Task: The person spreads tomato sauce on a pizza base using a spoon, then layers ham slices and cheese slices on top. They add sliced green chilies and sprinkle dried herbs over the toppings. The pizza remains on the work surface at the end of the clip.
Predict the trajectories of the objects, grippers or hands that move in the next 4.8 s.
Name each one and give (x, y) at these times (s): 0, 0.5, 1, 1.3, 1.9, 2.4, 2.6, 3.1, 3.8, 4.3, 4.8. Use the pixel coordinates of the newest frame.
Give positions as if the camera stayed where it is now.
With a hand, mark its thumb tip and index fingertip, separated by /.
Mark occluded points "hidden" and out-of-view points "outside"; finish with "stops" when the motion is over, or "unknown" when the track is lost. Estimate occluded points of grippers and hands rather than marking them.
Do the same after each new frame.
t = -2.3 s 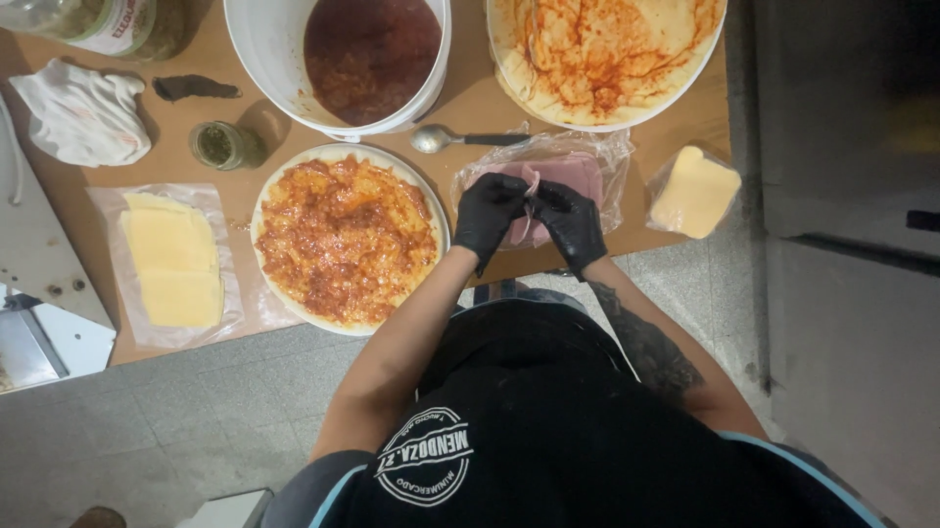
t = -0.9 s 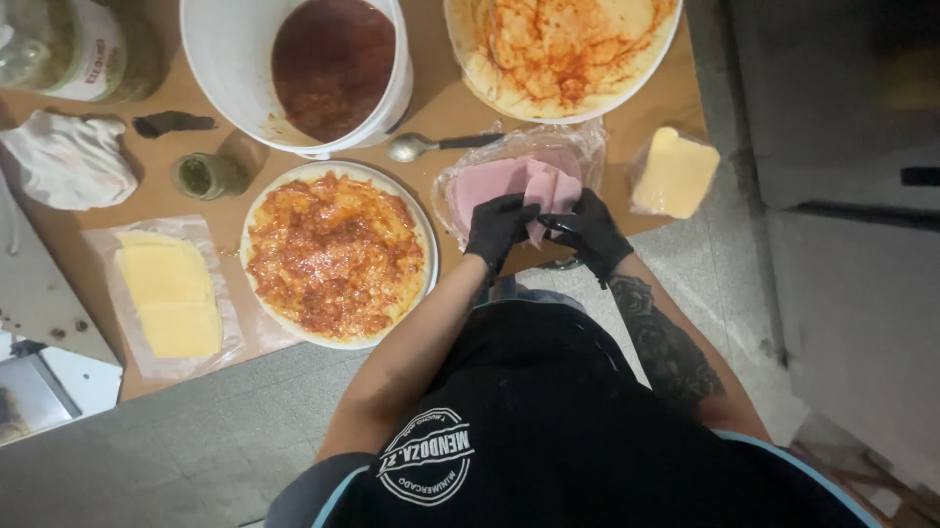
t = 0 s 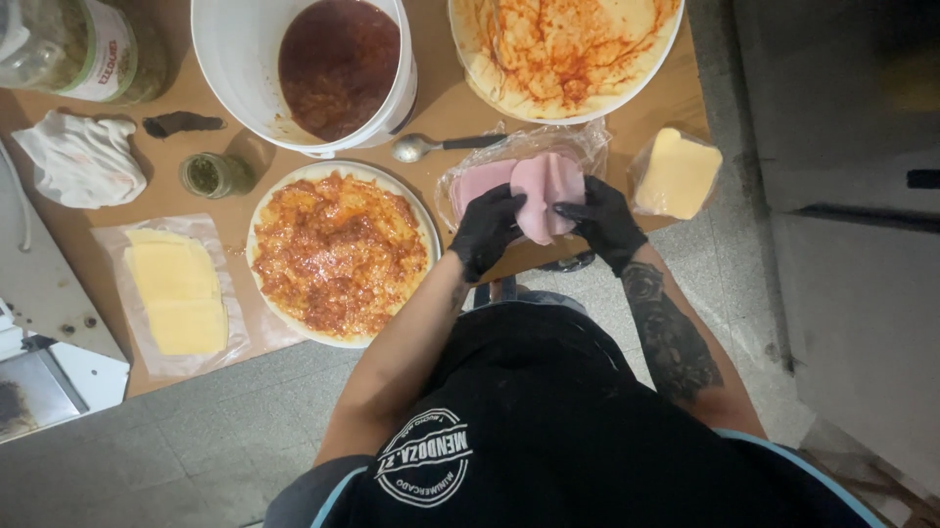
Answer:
pink ham slice: (562, 191) (608, 158) (367, 253) (281, 280) (296, 237) stops
pink ham slice: (535, 197) (467, 209) (217, 362) (184, 404) (211, 287) (278, 287) (285, 270) (350, 272) (334, 274) (327, 267) (324, 268)
pink ham slice: (532, 199) (458, 219) (193, 381) (157, 422) (151, 327) (222, 317) (231, 298) (311, 291) (293, 295) (288, 289) (282, 291)
left hand: (527, 195)/(521, 184) (435, 214)/(443, 188) (220, 402)/(176, 388) (142, 443)/(132, 418) (176, 342)/(167, 322) (238, 325)/(208, 298) (265, 332)/(225, 297) (306, 321)/(278, 284) (296, 319)/(278, 296) (295, 312)/(287, 296) (289, 309)/(283, 294)
right hand: (551, 206)/(562, 178) (623, 175)/(621, 147) (350, 288)/(337, 253) (258, 295)/(246, 262) (152, 356)/(136, 326) (238, 337)/(228, 307) (254, 309)/(260, 293) (344, 289)/(349, 280) (301, 317)/(315, 298) (290, 315)/(304, 300) (280, 327)/(292, 306)

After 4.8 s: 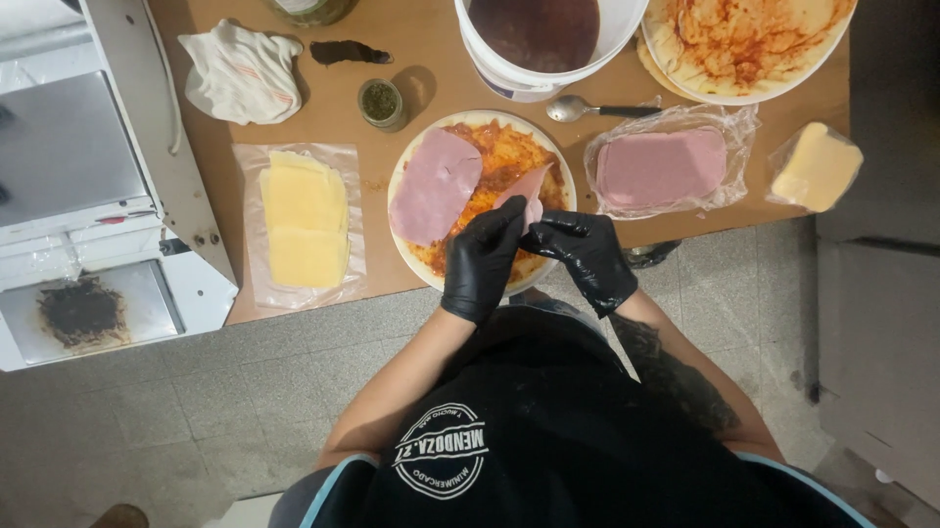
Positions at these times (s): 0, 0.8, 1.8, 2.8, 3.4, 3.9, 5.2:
pink ham slice: (527, 194) (529, 194) (522, 227) (512, 182) stops
pink ham slice: (524, 198) (527, 198) (487, 236) (445, 253) (493, 249) (472, 251) (460, 246)
left hand: (525, 218)/(523, 201) (539, 225)/(526, 202) (464, 215)/(461, 212) (415, 228)/(414, 223) (459, 259)/(452, 231) (450, 268)/(402, 224) (275, 235)/(271, 232)
right hand: (518, 232)/(527, 216) (526, 229)/(532, 212) (533, 190)/(542, 163) (550, 204)/(583, 169) (515, 250)/(527, 231) (508, 251)/(502, 228) (321, 254)/(318, 211)

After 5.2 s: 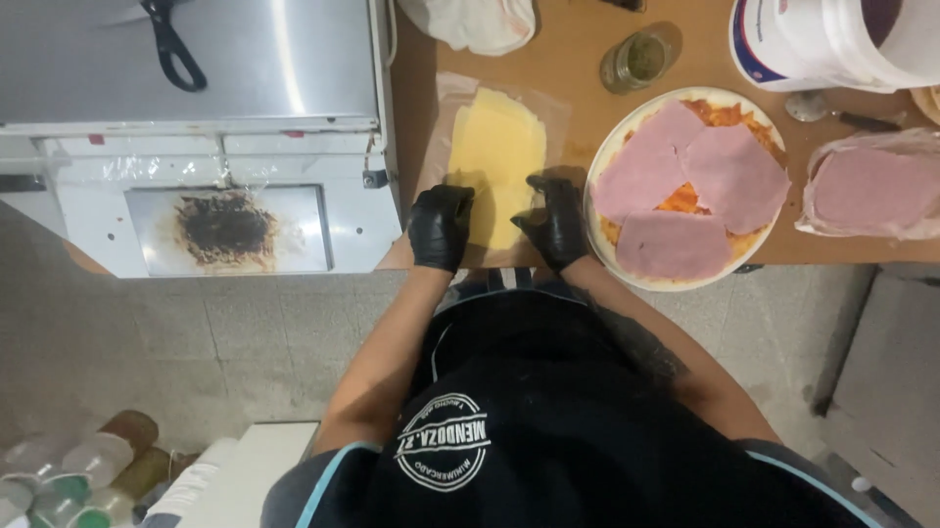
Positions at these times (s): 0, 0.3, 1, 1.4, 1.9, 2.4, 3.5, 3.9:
yellow cheese slice: (493, 214) (533, 230) (699, 152) (703, 140) (705, 147) stops
yellow cheese slice: hidden hidden hidden hidden hidden (482, 199) (531, 182) (645, 177)
yellow cheese slice: hidden hidden hidden hidden hidden (478, 206) (513, 195) hidden
left hand: (473, 199)/(473, 196) (522, 231)/(523, 225) (698, 136)/(693, 108) (575, 210)/(568, 187) (483, 207)/(455, 186) (477, 192)/(454, 173) (507, 170)/(501, 156) (559, 158)/(571, 151)
right hand: (512, 227)/(528, 182) (529, 234)/(530, 209) (744, 150)/(763, 157) (689, 173)/(699, 152) (515, 221)/(511, 193) (493, 188)/(492, 152) (543, 174)/(547, 157) (624, 221)/(633, 208)

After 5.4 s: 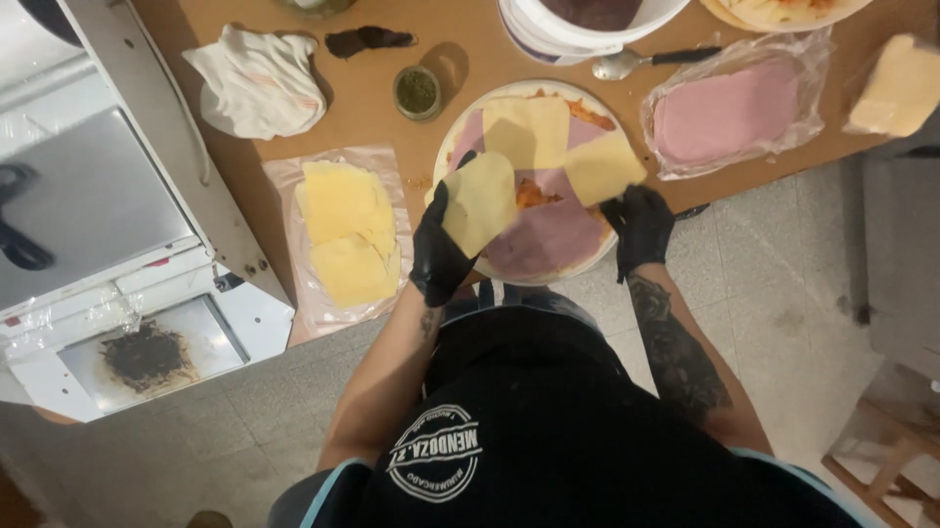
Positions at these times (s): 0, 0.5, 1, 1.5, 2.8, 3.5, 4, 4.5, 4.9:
yellow cheese slice: (477, 201) (484, 217) (481, 227) (467, 202) stops
yellow cheese slice: hidden hidden hidden hidden (359, 262) (496, 232) (550, 244) (532, 249) (532, 249)
yellow cheese slice: hidden hidden hidden hidden (376, 258) (601, 245) (623, 232) (529, 214) (536, 193)
left hand: (487, 179)/(500, 183) (496, 207)/(496, 205) (467, 234)/(461, 177) (433, 202)/(413, 162) (349, 255)/(346, 252) (502, 241)/(470, 191) (542, 250)/(535, 195) (483, 240)/(444, 199) (407, 263)/(364, 238)
right hand: (609, 194)/(618, 195) (621, 210)/(640, 195) (504, 236)/(512, 223) (492, 216)/(503, 192) (349, 288)/(350, 259) (625, 241)/(631, 235) (644, 221)/(650, 215) (544, 198)/(547, 182) (523, 176)/(540, 148)

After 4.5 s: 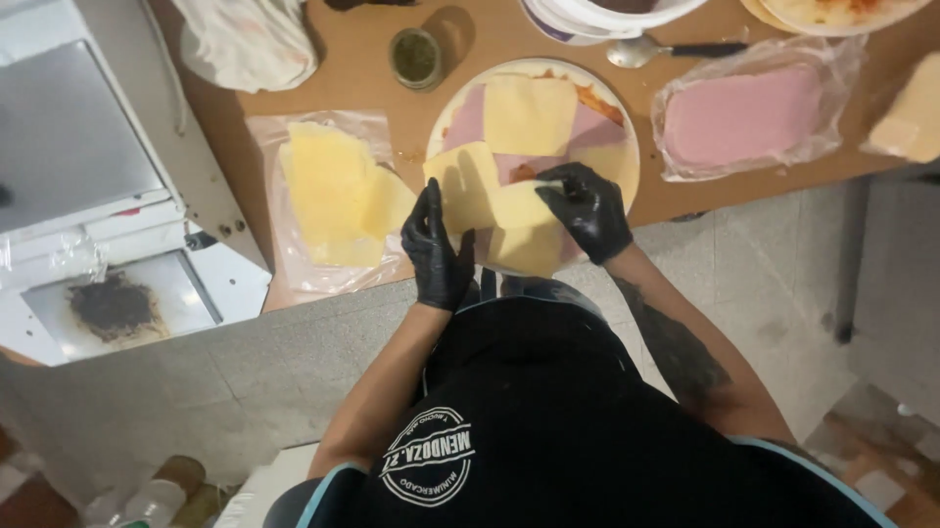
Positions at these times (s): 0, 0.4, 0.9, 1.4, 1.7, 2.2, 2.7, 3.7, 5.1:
yellow cheese slice: (605, 163) (605, 163) (605, 163) (605, 163) (605, 163) (598, 168) (608, 152) (610, 178) (605, 117)
yellow cheese slice: (524, 204) (539, 178) stops
yellow cheese slice: (383, 202) (383, 202) (375, 206) (453, 243) (562, 239) (571, 221) stops
left hand: (473, 226)/(435, 180) (392, 241)/(348, 212) (373, 212)/(347, 204) (445, 241)/(432, 206) (542, 234)/(550, 203) (515, 197)/(516, 167) (508, 192)/(501, 165) (468, 206)/(456, 182) (330, 158)/(285, 147)
right hand: (540, 190)/(545, 173) (521, 164)/(541, 136) (371, 203)/(357, 170) (443, 244)/(471, 206) (557, 233)/(582, 228) (614, 170)/(641, 159) (624, 126)/(633, 117) (605, 159)/(608, 140) (447, 227)/(441, 218)

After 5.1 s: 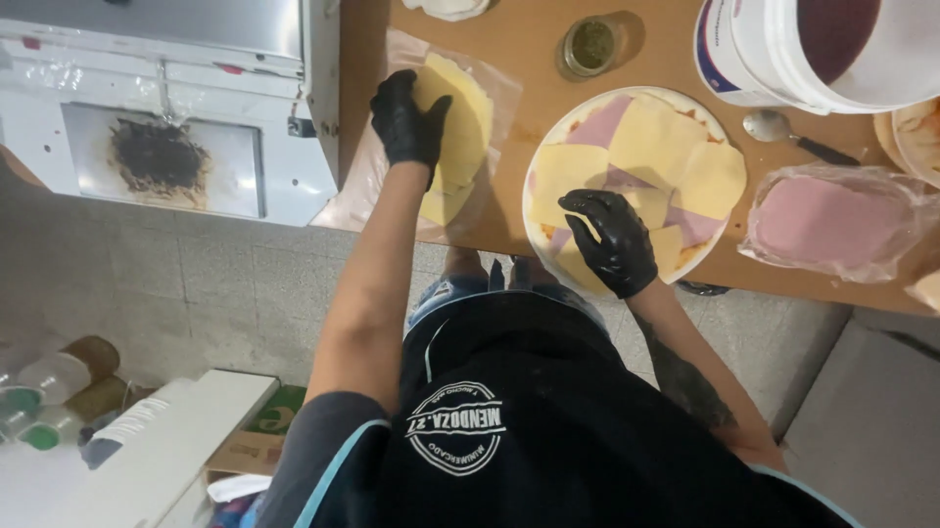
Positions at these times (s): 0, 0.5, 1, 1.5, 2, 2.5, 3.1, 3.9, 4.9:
yellow cheese slice: (452, 103) (451, 103) (514, 232) (701, 229) (691, 224) stops
left hand: (447, 105)/(414, 75) (442, 86)/(442, 67) (525, 216)/(540, 196) (575, 204)/(592, 183) (600, 226)/(603, 154) (646, 239)/(673, 176) (650, 233)/(671, 175) (609, 181)/(590, 115) outside
right hand: (563, 214)/(564, 203) (535, 222)/(534, 210) (524, 213)/(545, 189) (700, 220)/(740, 225) (642, 241)/(697, 204) (648, 252)/(704, 203) (653, 246)/(702, 197) (631, 199)/(659, 148) outside

